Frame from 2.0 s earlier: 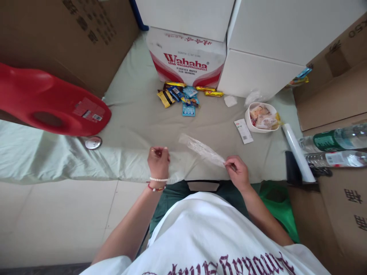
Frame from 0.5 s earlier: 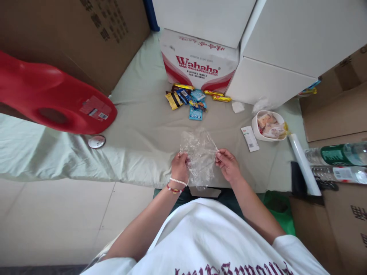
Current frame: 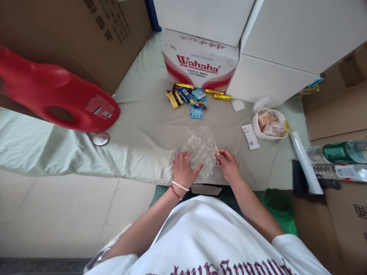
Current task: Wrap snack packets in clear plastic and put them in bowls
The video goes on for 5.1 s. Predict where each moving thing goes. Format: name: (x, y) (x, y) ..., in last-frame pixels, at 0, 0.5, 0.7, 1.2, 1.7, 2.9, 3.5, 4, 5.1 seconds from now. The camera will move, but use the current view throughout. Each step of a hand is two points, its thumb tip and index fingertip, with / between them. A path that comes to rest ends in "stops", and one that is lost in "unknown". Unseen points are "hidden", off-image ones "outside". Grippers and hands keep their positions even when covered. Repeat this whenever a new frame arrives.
clear plastic sheet: (202, 153) (203, 150) (201, 139) (201, 146) (204, 150) (202, 152) (201, 152) (201, 152) (201, 158)
bunch of yellow snack sticks: (220, 95) (220, 95) (220, 95) (220, 95) (220, 95) (220, 95) (217, 96) (213, 96) (195, 144)
left hand: (200, 161)/(191, 158) (177, 138)/(178, 141) (174, 138)/(172, 132) (173, 164)/(183, 164) (184, 149)/(186, 141) (190, 149)/(189, 135) (189, 149)/(189, 136) (189, 149)/(189, 136) (191, 150)/(185, 133)
right hand: (217, 153)/(217, 154) (233, 144)/(234, 146) (231, 139)/(231, 141) (228, 142)/(229, 143) (229, 143)/(230, 145) (207, 113)/(208, 112) (221, 99)/(222, 98) (216, 103)/(217, 97) (201, 153)/(198, 139)

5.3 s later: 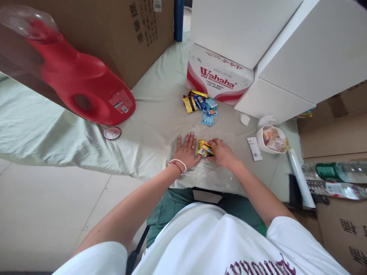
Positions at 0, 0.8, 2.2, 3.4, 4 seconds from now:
clear plastic sheet: (210, 163) (211, 157) (208, 151) (208, 154) (213, 154)
bunch of yellow snack sticks: (206, 149) (206, 151) (212, 152) (210, 154) (213, 152)
left hand: (200, 154)/(196, 138) (196, 151)/(196, 137) (183, 153)/(185, 147) unknown
right hand: (208, 157)/(207, 142) (205, 160)/(206, 145) (233, 143)/(232, 139) (210, 161)/(201, 158) (216, 163)/(211, 161)

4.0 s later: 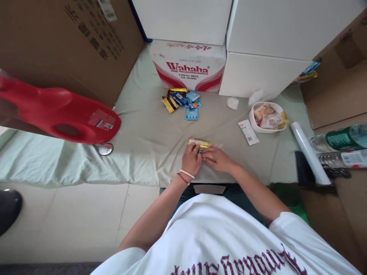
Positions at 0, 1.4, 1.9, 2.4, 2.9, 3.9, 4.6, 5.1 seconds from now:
clear plastic sheet: (202, 147) (194, 144) (290, 98) (270, 109) stops
bunch of yellow snack sticks: (200, 146) (193, 144) (290, 98) (269, 109) stops
clear plastic sheet: hidden hidden hidden hidden (241, 99) (241, 104) (214, 147) (217, 154)
crumpled clear plastic: (257, 97) (257, 97) (257, 97) (257, 97) (232, 102) (228, 111) stops
left hand: (199, 153)/(203, 145) (177, 169)/(181, 167) (178, 167)/(181, 164) (176, 168)/(179, 164) (177, 168)/(180, 164) (178, 168)/(180, 166) (215, 148)/(213, 153) (217, 153)/(213, 153)
right hand: (205, 156)/(200, 155) (196, 147)/(195, 141) (301, 97)/(302, 92) (280, 110)/(278, 111) (238, 102)/(240, 100) (248, 108)/(249, 99) (229, 166)/(223, 165) (244, 147)/(234, 153)

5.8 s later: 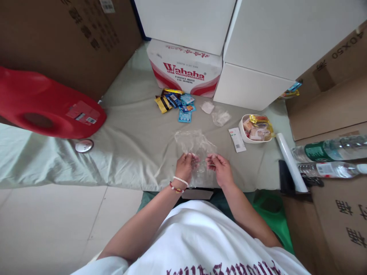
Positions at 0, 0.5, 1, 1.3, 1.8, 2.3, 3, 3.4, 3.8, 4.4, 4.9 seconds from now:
clear plastic sheet: (197, 155) (189, 155) (197, 157) (190, 156) (188, 158) (187, 158) (185, 158) (188, 159) (188, 156) (191, 154) (193, 145)
bunch of blue and yellow snack packets: (167, 102) (167, 102) (167, 102) (167, 102) (167, 102) (167, 101) (190, 132) (190, 147) (189, 150) stops
left hand: (193, 151)/(194, 157) (162, 147)/(158, 148) (183, 150)/(179, 137) (183, 151)/(178, 137) (180, 153)/(179, 139) (180, 154)/(179, 140) (180, 153)/(178, 139) (180, 153)/(178, 139) (179, 153)/(177, 139) (159, 162)/(174, 155) (172, 149)/(175, 154)
right hand: (212, 155)/(208, 157) (214, 146)/(213, 149) (223, 148)/(221, 147) (195, 156)/(190, 146) (198, 122)/(196, 123) (171, 102)/(178, 97) (191, 139)/(184, 126) (193, 151)/(188, 141) (192, 156)/(190, 146) (207, 176)/(203, 176) (211, 146)/(208, 147)

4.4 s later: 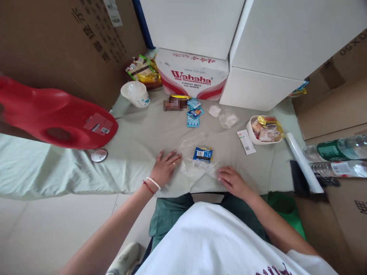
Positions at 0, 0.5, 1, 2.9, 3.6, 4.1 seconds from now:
clear plastic sheet: (201, 158) (203, 149) (203, 148) (201, 159) (208, 160) (195, 152)
bunch of blue and yellow snack packets: (203, 154) (203, 154) (203, 154) (199, 158) (201, 156) (195, 152)
left hand: (170, 169)/(184, 161) (183, 155)/(185, 159) (176, 166)/(180, 163) unknown
right hand: (219, 180)/(214, 180) (221, 150)/(218, 151) (218, 131)/(215, 130) (204, 166)/(194, 162) (218, 161)/(219, 158) (196, 152)/(195, 153)

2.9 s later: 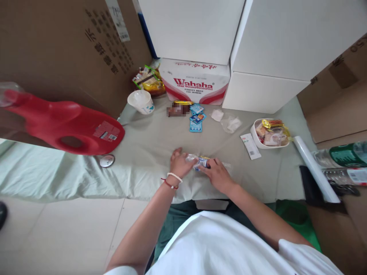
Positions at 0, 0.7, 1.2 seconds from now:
clear plastic sheet: (204, 163) (211, 165) (198, 156)
bunch of blue and yellow snack packets: (202, 163) (204, 160) (197, 156)
right hand: (207, 171)/(197, 167) (221, 166)/(222, 163) (199, 157)/(198, 157)

